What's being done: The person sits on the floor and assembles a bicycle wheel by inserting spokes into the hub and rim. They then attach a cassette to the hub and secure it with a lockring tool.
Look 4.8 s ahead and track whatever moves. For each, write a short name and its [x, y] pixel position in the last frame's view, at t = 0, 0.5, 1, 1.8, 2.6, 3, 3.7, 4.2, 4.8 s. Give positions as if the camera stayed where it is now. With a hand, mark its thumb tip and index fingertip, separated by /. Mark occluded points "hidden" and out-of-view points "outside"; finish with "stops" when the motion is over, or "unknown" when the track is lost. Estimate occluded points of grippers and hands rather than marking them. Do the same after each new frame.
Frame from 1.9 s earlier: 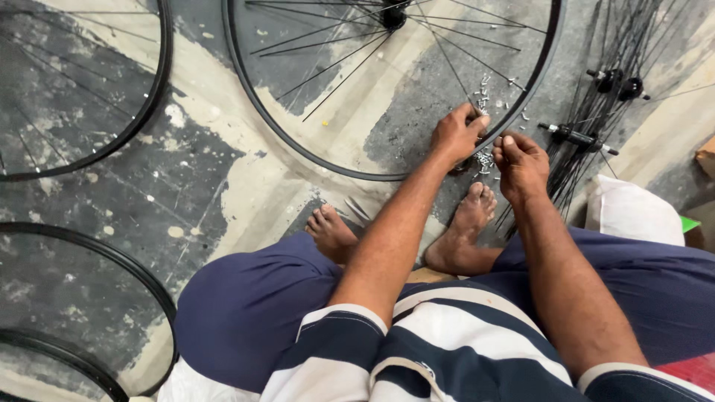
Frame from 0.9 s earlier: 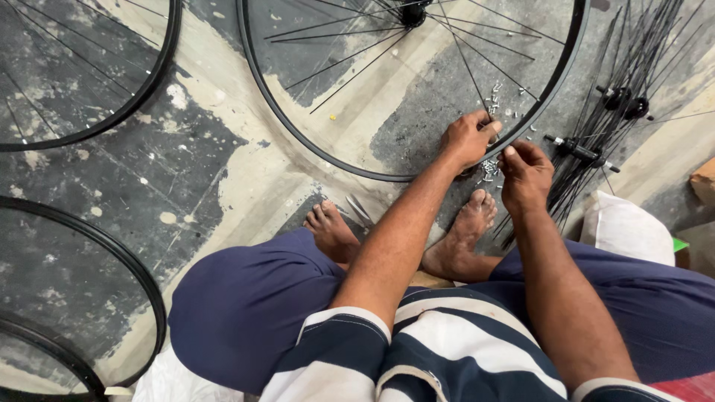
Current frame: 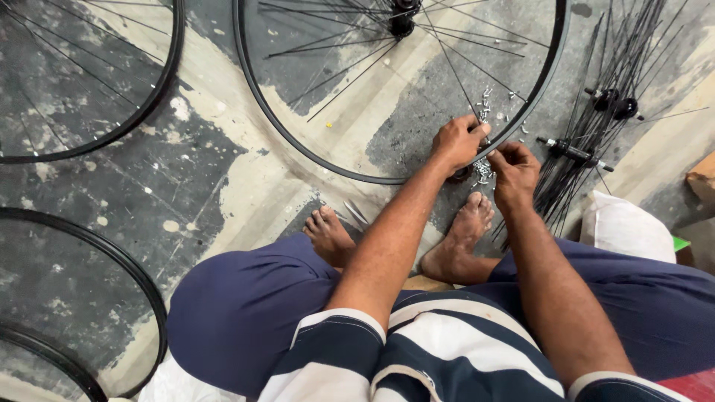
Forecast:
partly laced black bicycle wheel: [402, 20] [399, 20] [404, 19] [398, 18] [394, 19] [394, 26] [399, 25] [394, 28] [372, 30]
left hand: [488, 126]/[481, 130] [486, 137]/[475, 135] [486, 138]/[481, 139] [481, 135]/[476, 137] [476, 138]/[463, 137] [475, 139]/[458, 141] [376, 98]/[369, 88] [423, 54]/[422, 51] [403, 22]/[381, 14]
right hand: [490, 151]/[496, 148] [488, 153]/[492, 145] [486, 154]/[490, 146] [480, 152]/[484, 143] [495, 143]/[491, 143] [497, 138]/[492, 142] [487, 140]/[495, 134] [482, 130]/[495, 122] [463, 140]/[475, 136]

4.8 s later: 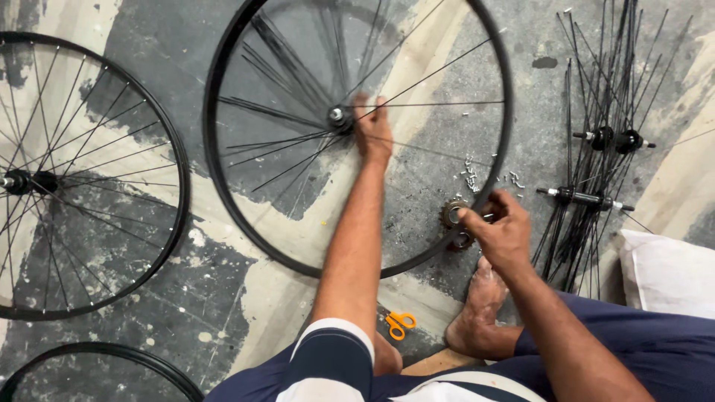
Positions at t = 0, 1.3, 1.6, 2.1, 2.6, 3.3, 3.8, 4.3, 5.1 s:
partly laced black bicycle wheel: [352, 121] [357, 127] [366, 120] [355, 119] [344, 126] [328, 126] [329, 117] [338, 121] [333, 125]
left hand: [384, 99]/[364, 94] [400, 197]/[396, 183] [370, 195]/[368, 191] [356, 179]/[355, 179] [313, 119]/[315, 116] [287, 166]/[271, 165] [409, 173]/[389, 169] [429, 194]/[430, 194] [457, 184]/[454, 185]
right hand: [462, 213]/[478, 203] [472, 192]/[478, 186] [471, 181]/[482, 178] [465, 184]/[480, 177] [457, 191]/[475, 186] [442, 176]/[457, 167] [446, 172]/[460, 169] [475, 140]/[476, 137] [511, 196]/[512, 204]

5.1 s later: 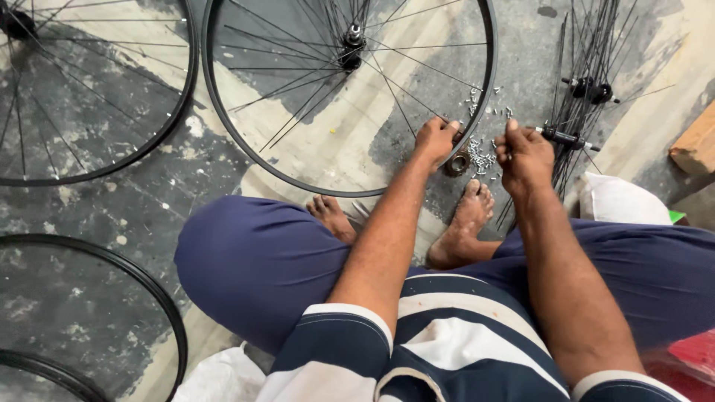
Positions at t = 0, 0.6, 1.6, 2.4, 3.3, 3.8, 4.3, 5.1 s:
partly laced black bicycle wheel: [352, 54] [353, 51] [354, 61] [360, 61] [361, 57] [373, 63] [374, 51] [364, 42]
left hand: [457, 124]/[452, 129] [454, 124]/[446, 130] [447, 131]/[433, 134] [451, 129]/[447, 140] [451, 127]/[446, 138] [452, 132]/[435, 145] [430, 136]/[427, 141] [450, 118]/[446, 123]
right hand: [511, 122]/[509, 132] [466, 140]/[465, 135] [454, 146]/[455, 141] [460, 144]/[459, 140] [465, 140]/[460, 133] [459, 145]/[456, 143] [476, 121]/[473, 120] [463, 142]/[466, 138]

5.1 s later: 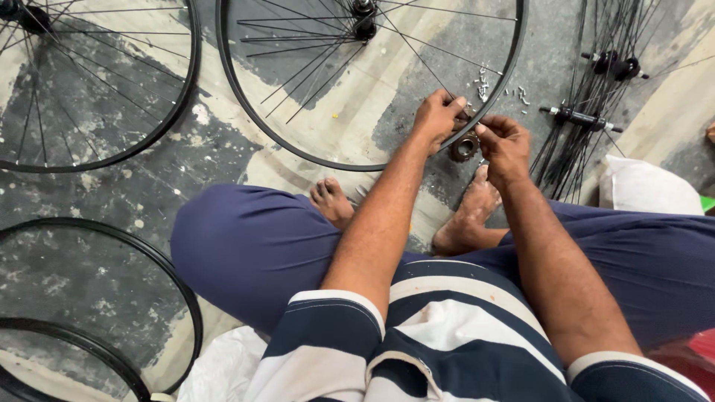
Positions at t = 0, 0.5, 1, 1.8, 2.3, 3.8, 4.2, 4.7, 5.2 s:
partly laced black bicycle wheel: [368, 25] [367, 26] [366, 24] [364, 28] [368, 39] [369, 68] [371, 58] [380, 54] [357, 59]
left hand: [463, 100]/[460, 106] [464, 98]/[460, 105] [461, 99]/[459, 104] [456, 105]/[453, 110] [451, 112]/[448, 115] [471, 136]/[469, 113] outside outside/[221, 4] outside
right hand: [477, 127]/[480, 122] [474, 127]/[477, 123] [476, 129]/[480, 123] [468, 131]/[477, 128] [464, 137]/[469, 130] [489, 135]/[471, 130] [491, 128]/[472, 124] [495, 131]/[478, 129] [483, 131]/[468, 128]

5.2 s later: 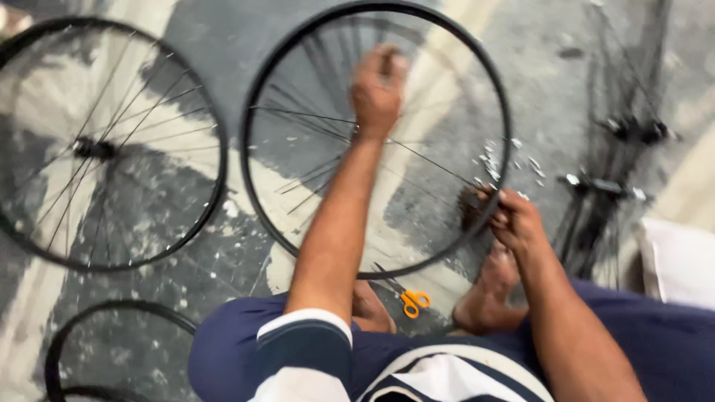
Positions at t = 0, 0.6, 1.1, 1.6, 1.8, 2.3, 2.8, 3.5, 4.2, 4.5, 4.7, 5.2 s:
partly laced black bicycle wheel: [374, 136] [383, 139] [384, 139] [380, 143] [379, 142] [381, 149] [377, 156] [376, 153] [374, 145] stops
left hand: [400, 62]/[396, 53] [486, 191]/[493, 187] [489, 188]/[494, 186] [491, 194]/[492, 186] [489, 193]/[485, 180] [486, 189]/[483, 178] [485, 193]/[480, 186] stops
right hand: [504, 195]/[489, 192] [498, 194]/[507, 183] [498, 193]/[499, 185] [497, 198]/[500, 192] [494, 197]/[497, 191] [494, 199]/[497, 190] [494, 202]/[496, 193] [491, 200]/[494, 192] stops

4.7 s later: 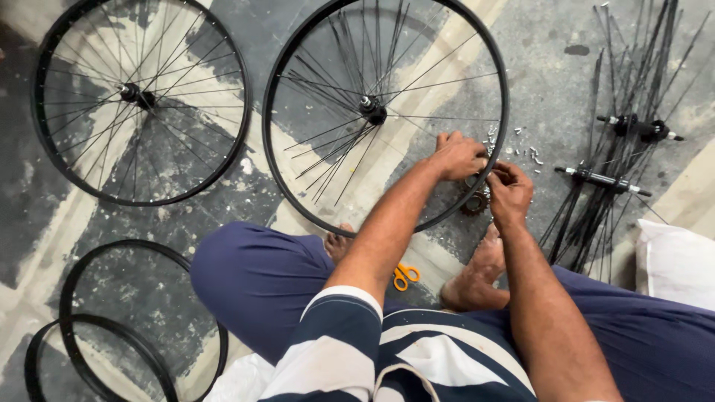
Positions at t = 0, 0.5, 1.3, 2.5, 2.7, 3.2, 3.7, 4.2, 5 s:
partly laced black bicycle wheel: [382, 114] [383, 114] [385, 107] [392, 105] [391, 104] [392, 103] [404, 95] [387, 97] [386, 102]
left hand: [483, 167]/[482, 161] [484, 165]/[481, 161] [394, 117]/[390, 108] [357, 108]/[362, 103] [361, 109]/[362, 104] [354, 131]/[357, 143] [468, 171]/[463, 176] [472, 162]/[474, 167] [473, 159]/[475, 166]
right hand: [488, 172]/[491, 165] [489, 172]/[493, 163] [473, 169]/[483, 161] [478, 165]/[484, 166] [476, 166]/[483, 167] [471, 167]/[477, 165] [502, 144]/[493, 161] [502, 196]/[499, 187] [505, 177]/[504, 170]

